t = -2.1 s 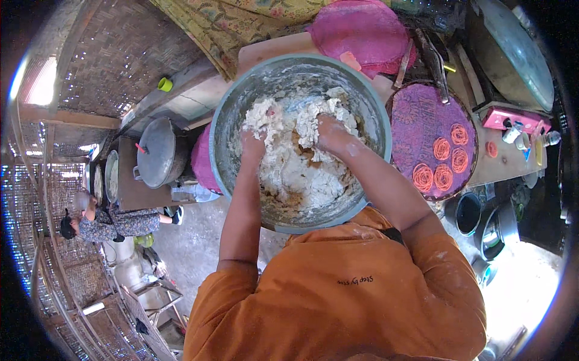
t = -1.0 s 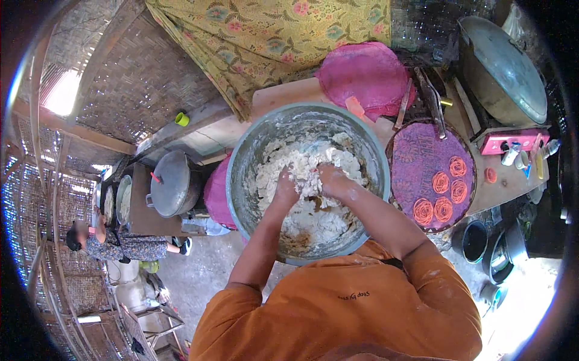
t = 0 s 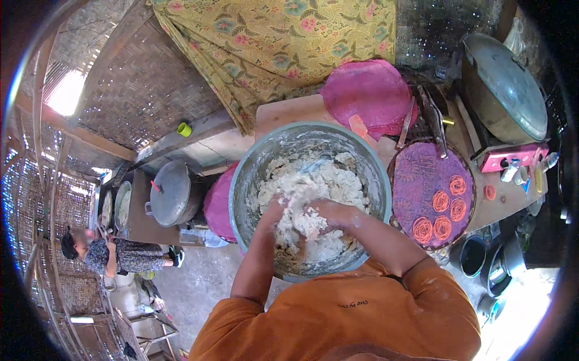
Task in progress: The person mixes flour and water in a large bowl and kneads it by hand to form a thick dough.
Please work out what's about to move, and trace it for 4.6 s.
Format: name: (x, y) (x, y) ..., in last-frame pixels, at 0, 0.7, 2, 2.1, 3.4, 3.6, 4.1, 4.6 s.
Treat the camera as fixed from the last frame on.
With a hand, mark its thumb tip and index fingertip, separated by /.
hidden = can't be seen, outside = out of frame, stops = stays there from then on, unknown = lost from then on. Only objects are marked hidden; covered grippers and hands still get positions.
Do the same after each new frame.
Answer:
white flour dough: (308, 206) (312, 208) (311, 201) (311, 201) (317, 194) (314, 197) (310, 202) (310, 205)
left hand: (295, 195)/(298, 186) (292, 191)/(300, 187) (294, 197)/(291, 185) (297, 198)/(294, 186) (312, 209)/(314, 196) (316, 215)/(317, 203) (314, 209)/(308, 189) (306, 200)/(302, 185)
right hand: (313, 234)/(303, 219) (332, 209)/(322, 196) (336, 171)/(312, 178) (337, 172)/(312, 179) (346, 158)/(326, 156) (332, 166)/(320, 163) (321, 200)/(324, 184) (312, 201)/(310, 185)

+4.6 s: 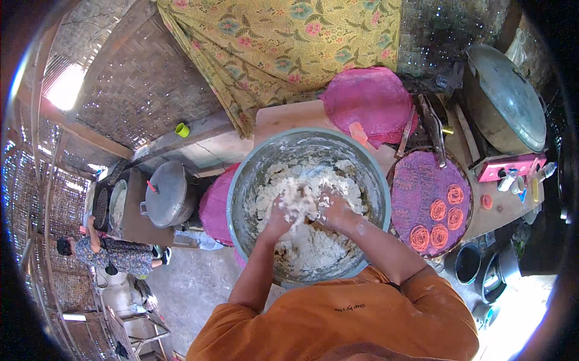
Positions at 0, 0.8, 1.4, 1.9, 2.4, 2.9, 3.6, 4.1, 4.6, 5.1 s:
white flour dough: (308, 213) (308, 214) (312, 216) (313, 210) (315, 196) (309, 197) (310, 199) (311, 198) (306, 196) (315, 200)
left hand: (303, 208)/(300, 194) (277, 206)/(274, 193) (295, 236)/(299, 215) (300, 183)/(302, 172) (294, 166)/(295, 164) (290, 216)/(297, 204) (292, 182)/(293, 178) (297, 213)/(296, 211) (298, 198)/(296, 192) (316, 172)/(315, 162)
right hand: (309, 210)/(307, 193) (322, 186)/(321, 172) (361, 230)/(362, 224) (334, 185)/(334, 183) (321, 164)/(325, 157) (325, 221)/(320, 211) (319, 185)/(318, 174) (324, 219)/(320, 207) (319, 198)/(321, 190) (341, 213)/(345, 209)

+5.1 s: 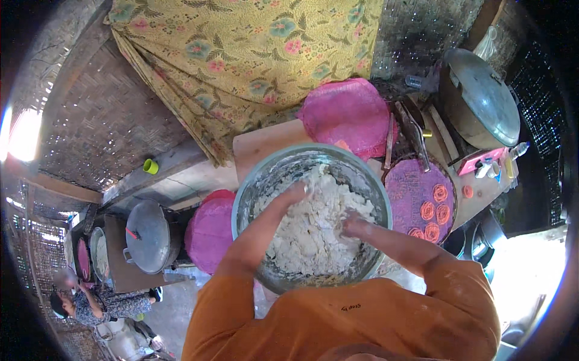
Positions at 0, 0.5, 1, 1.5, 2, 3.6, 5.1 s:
left hand: (311, 196)/(306, 185) (309, 191)/(304, 183) (282, 244)/(288, 231) (307, 213)/(308, 203) (307, 194)/(307, 192) (322, 229)/(321, 224) (302, 204)/(299, 198)
right hand: (342, 231)/(345, 227) (337, 214)/(335, 211) (340, 264)/(331, 259) (325, 231)/(324, 228) (319, 202)/(314, 189) (342, 231)/(341, 228) (317, 211)/(317, 204)

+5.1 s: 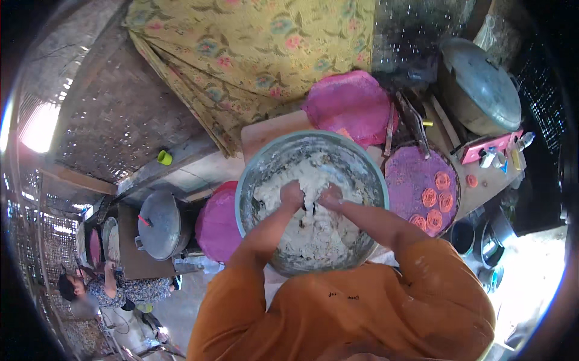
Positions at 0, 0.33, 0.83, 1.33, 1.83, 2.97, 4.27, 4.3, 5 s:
white flour dough: (310, 210) (310, 213) (308, 213) (318, 224) (315, 228) (302, 221) (288, 221) (288, 222) (323, 225)
left hand: (302, 191)/(299, 186) (290, 231)/(293, 218) (283, 186)/(286, 174) (304, 208)/(309, 197) (323, 240)/(326, 226) (291, 211)/(295, 199) (279, 208)/(264, 207) (278, 207)/(263, 206) (326, 238)/(328, 224)
right hand: (317, 199)/(317, 192) (326, 215)/(318, 204) (306, 177)/(303, 173) (340, 225)/(339, 223) (356, 243)/(354, 241) (314, 234)/(310, 223) (275, 207)/(273, 204) (274, 206)/(272, 202) (373, 235)/(365, 228)

